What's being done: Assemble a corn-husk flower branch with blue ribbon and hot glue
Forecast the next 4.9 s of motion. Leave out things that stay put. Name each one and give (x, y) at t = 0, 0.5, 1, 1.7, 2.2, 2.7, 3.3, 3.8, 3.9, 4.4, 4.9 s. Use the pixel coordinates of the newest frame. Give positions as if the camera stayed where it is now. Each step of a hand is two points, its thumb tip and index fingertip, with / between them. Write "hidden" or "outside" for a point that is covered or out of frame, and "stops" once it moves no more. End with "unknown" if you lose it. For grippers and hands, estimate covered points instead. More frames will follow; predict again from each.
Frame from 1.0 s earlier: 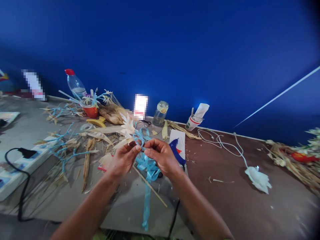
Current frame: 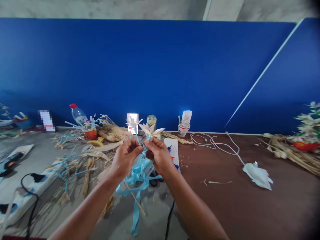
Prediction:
corn-husk flower branch on a wooden stick: (140, 145) (128, 127) (103, 130) (114, 132) (112, 132) (129, 148) stops
long light-blue ribbon: (139, 173) (144, 171) (145, 167) (138, 166) (142, 169) (139, 169) (139, 170) (138, 170) stops
left hand: (144, 147)/(142, 146) (136, 128)/(133, 128) (105, 127)/(102, 126) (116, 126)/(115, 125) (113, 130)/(111, 130) (131, 146)/(130, 147) (133, 150)/(131, 151) stops
right hand: (146, 141)/(148, 145) (147, 146)/(147, 143) (172, 131)/(172, 128) (121, 145)/(119, 151) (142, 150)/(144, 134) (132, 147)/(130, 144) (131, 146)/(133, 147) (134, 144)/(134, 145) (133, 144)/(134, 144) (131, 144)/(135, 147) (135, 143)/(138, 144)

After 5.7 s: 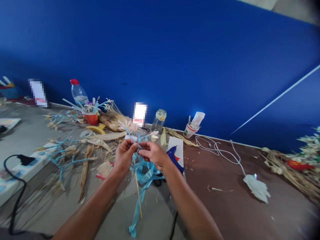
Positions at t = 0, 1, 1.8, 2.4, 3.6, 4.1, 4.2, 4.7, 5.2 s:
corn-husk flower branch on a wooden stick: (137, 146) (138, 151) (132, 146) (138, 149) (143, 160) (136, 153) (136, 150) (136, 147) (136, 147)
long light-blue ribbon: (145, 171) (149, 164) (147, 167) (143, 171) (151, 168) (149, 168) (148, 171) (145, 176) (145, 172)
left hand: (138, 144)/(135, 144) (144, 153)/(143, 153) (133, 144)/(131, 142) (139, 149)/(139, 149) (147, 166)/(149, 167) (140, 156)/(139, 153) (138, 150)/(136, 148) (137, 146)/(134, 144) (137, 146)/(135, 144)
right hand: (138, 150)/(138, 145) (161, 129)/(158, 128) (182, 158)/(166, 144) (148, 151)/(144, 149) (151, 135)/(152, 136) (145, 151)/(148, 152) (139, 161)/(142, 161) (134, 172)/(136, 172) (141, 150)/(138, 147)

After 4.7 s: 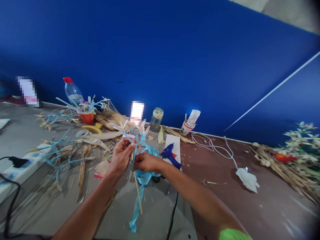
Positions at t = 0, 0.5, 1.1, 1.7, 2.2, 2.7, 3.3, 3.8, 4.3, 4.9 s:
left hand: (136, 144)/(133, 142) (135, 144)/(134, 142) (135, 146)/(133, 143) (138, 147)/(135, 144) (132, 142)/(134, 139) (135, 145)/(135, 143) (136, 143)/(136, 139) (138, 143)/(135, 141) (140, 146)/(139, 144) (140, 146)/(139, 143)
right hand: (133, 169)/(135, 170) (139, 148)/(137, 146) (135, 149)/(137, 147) (140, 147)/(141, 150) (146, 144)/(145, 148) (143, 147)/(143, 151) (140, 151)/(139, 154) stops

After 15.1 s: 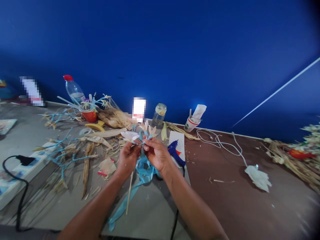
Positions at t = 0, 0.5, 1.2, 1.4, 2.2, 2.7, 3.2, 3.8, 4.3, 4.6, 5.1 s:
right hand: (145, 141)/(148, 138) (146, 143)/(143, 137) (145, 141)/(147, 140) (145, 140)/(147, 140) (147, 139)/(146, 140) (145, 138)/(143, 141) (145, 144)/(141, 142) (146, 139)/(147, 138) stops

